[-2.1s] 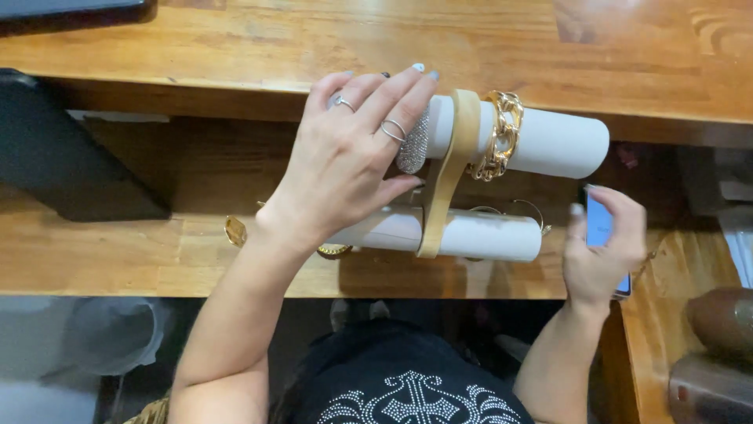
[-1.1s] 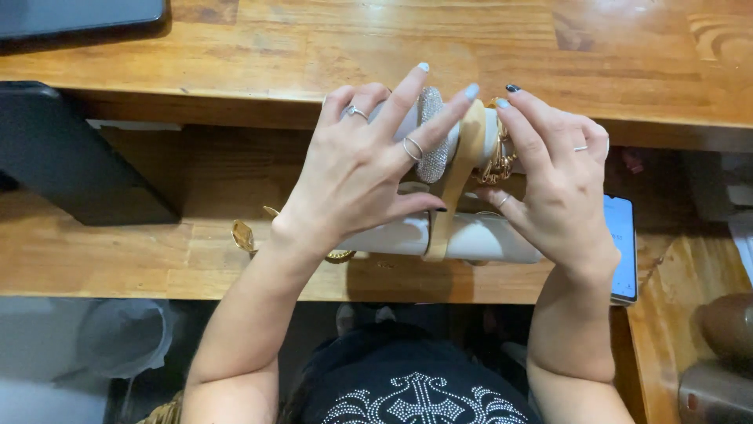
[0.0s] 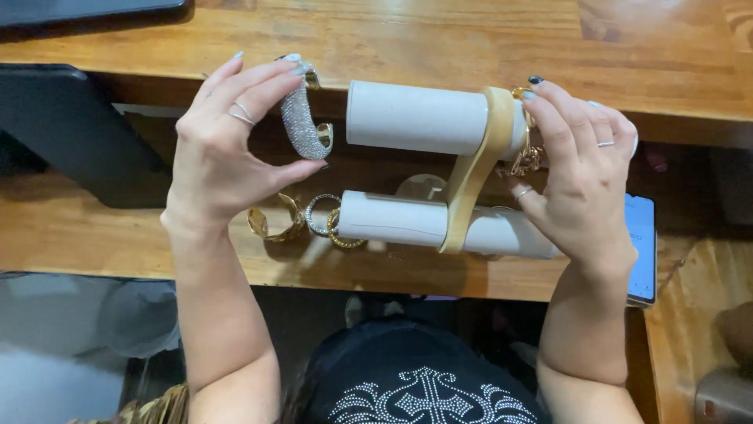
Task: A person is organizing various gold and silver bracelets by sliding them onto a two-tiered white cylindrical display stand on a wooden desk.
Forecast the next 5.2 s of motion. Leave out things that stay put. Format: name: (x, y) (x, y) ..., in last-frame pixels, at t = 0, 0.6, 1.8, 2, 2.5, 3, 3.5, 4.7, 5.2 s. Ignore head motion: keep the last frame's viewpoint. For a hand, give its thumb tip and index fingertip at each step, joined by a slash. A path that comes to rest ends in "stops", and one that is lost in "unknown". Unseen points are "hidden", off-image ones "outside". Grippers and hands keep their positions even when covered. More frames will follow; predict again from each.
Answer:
domed silver rhinestone bangle: (302, 110) (335, 215) (343, 219) (350, 219) (367, 218) (428, 228) (422, 222) stops
gold chain-link bracelet: (528, 141) (528, 141) (528, 141) (528, 141) (528, 141) (528, 141) (505, 139) (589, 207) (558, 235)
left hand: (323, 160)/(296, 78) (343, 258)/(336, 189) (359, 240)/(344, 201) (365, 234)/(352, 204) (374, 234)/(368, 192) (408, 246)/(429, 199) (367, 147)/(376, 94) (354, 138)/(365, 91) (352, 137)/(364, 89)
right hand: (521, 172)/(530, 104) (524, 176)/(537, 98) (524, 181)/(538, 99) (513, 178)/(538, 95) (508, 173)/(532, 97) (497, 174)/(522, 93) (499, 175)/(509, 90) (575, 241)/(598, 176) (540, 272)/(557, 216)

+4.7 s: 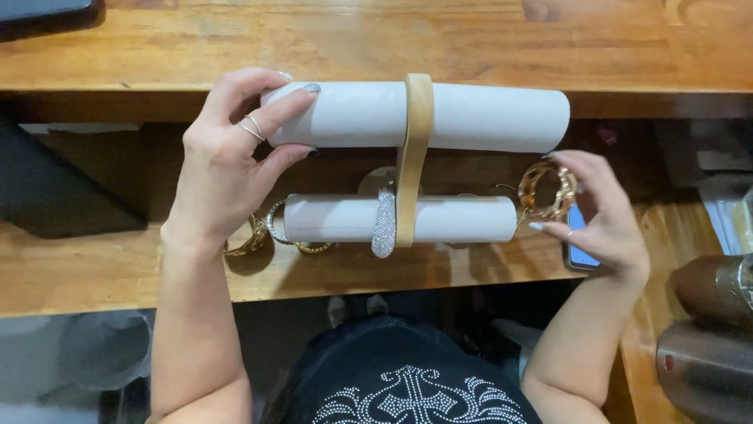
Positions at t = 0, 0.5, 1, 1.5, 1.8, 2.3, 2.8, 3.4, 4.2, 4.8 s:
gold chain-link bracelet: (547, 192) (519, 222) (520, 225) (527, 222) (527, 220) (515, 214) (517, 215) (518, 217) (504, 222) (468, 221)
right hand: (538, 224)/(554, 158) (508, 259)/(518, 201) (505, 259)/(526, 207) (487, 240)/(528, 188) (498, 241)/(534, 188) (489, 234)/(523, 193) (468, 246)/(519, 188) (468, 249)/(516, 188) (484, 252)/(507, 189) (461, 260)/(480, 191)

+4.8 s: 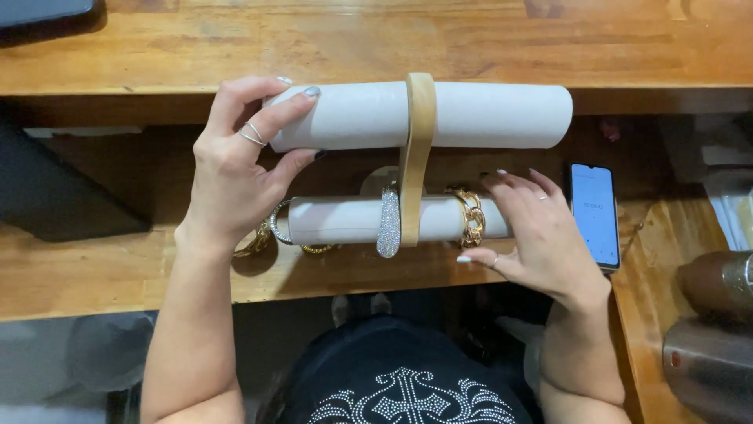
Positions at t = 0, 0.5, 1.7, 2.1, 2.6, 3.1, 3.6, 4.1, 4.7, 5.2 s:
gold chain-link bracelet: (471, 219) (436, 219) (442, 228) (443, 219) (450, 220) (442, 228) stops
left hand: (309, 144)/(306, 98) (310, 144)/(308, 98) (418, 275)/(414, 209) (414, 254)/(397, 204) (404, 260)/(400, 192) (396, 266)/(378, 197) (390, 275)/(369, 206) (367, 264)/(325, 200) (231, 275)/(236, 304) (296, 264)/(211, 235)
right hand: (465, 259)/(483, 189) (438, 241)/(450, 194) (455, 250)/(455, 204) (457, 238)/(453, 193) (458, 244)/(459, 190) (536, 221)/(525, 174) (551, 213)/(540, 175) (555, 220)/(551, 185) (554, 241)/(564, 193) (555, 236)/(583, 198)

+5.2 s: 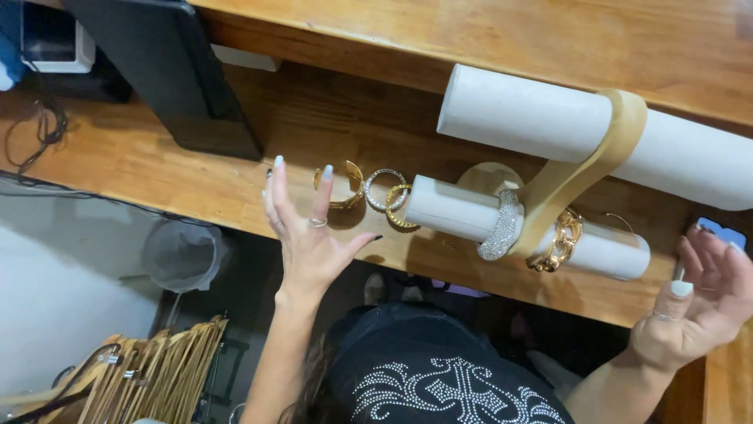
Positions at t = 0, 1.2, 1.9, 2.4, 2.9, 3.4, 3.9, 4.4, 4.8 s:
wide hammered gold cuff: (339, 188) (451, 117) (510, 119) (525, 113) (535, 119) stops
left hand: (381, 229)/(329, 177) (432, 131)/(421, 68) (492, 162)/(486, 74) (505, 157)/(529, 68) (497, 159)/(477, 54) (369, 207)/(368, 191) (376, 209)/(367, 188) (390, 225)/(360, 176) (400, 234)/(379, 191)
right hand: (680, 283)/(734, 251) (590, 267)/(603, 239) (588, 263)/(603, 235) (591, 262)/(607, 234) (589, 267)/(616, 230) (588, 274)/(618, 234) (715, 286)/(720, 265) (569, 266)/(599, 226) (590, 257)/(599, 209)

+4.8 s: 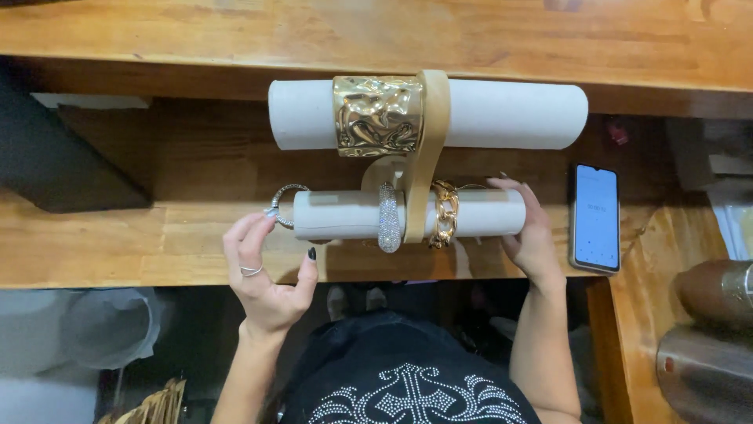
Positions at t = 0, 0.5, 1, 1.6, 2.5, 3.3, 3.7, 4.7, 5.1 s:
flat silver rhinestone bracelet: hidden (621, 215) (457, 295) (266, 229) (339, 221) (361, 220) stops
gold rope-knot bracelet: hidden hidden hidden hidden hidden hidden hidden (586, 181) (571, 179)
left hand: (307, 250)/(271, 214) (322, 281)/(308, 275) (441, 300)/(478, 313) (290, 255)/(254, 204) (346, 248)/(343, 199) (369, 250)/(360, 202) (370, 268)/(339, 195) (330, 251)/(310, 206) (319, 244)/(306, 207)
right hand: (497, 225)/(492, 181) (629, 236)/(641, 239) (481, 317)/(461, 297) (526, 230)/(556, 189) (493, 226)/(515, 184) (498, 230)/(518, 185) (540, 223)/(535, 209) (604, 208)/(603, 190) (619, 190)/(602, 184)

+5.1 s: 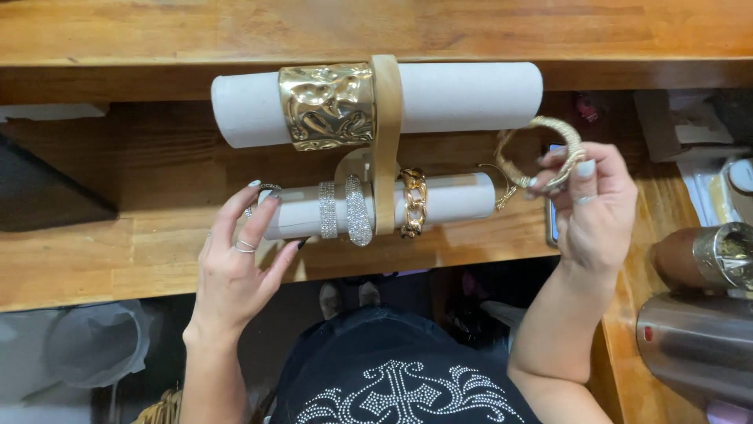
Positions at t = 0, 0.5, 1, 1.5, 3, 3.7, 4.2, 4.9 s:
gold rope-knot bracelet: (539, 155) (484, 195) (467, 199) (467, 198) (442, 215) (446, 210) stops
thin gold open bangle: (497, 185) (497, 185) (497, 185) (497, 185) (497, 185) (497, 185) (493, 182) (573, 108)
left hand: (291, 238)/(272, 201) (286, 236)/(276, 203) (285, 235)/(276, 202) (285, 233)/(275, 200) (289, 231)/(281, 196) (301, 252)/(266, 193) (288, 241)/(260, 188) (290, 237)/(272, 189)
right hand: (584, 162)/(569, 158) (485, 203)/(486, 189) (453, 235)/(463, 179) (445, 237)/(461, 168) (399, 240)/(415, 177) (539, 216)/(552, 169) (506, 208)/(498, 193) (586, 140)/(579, 126)

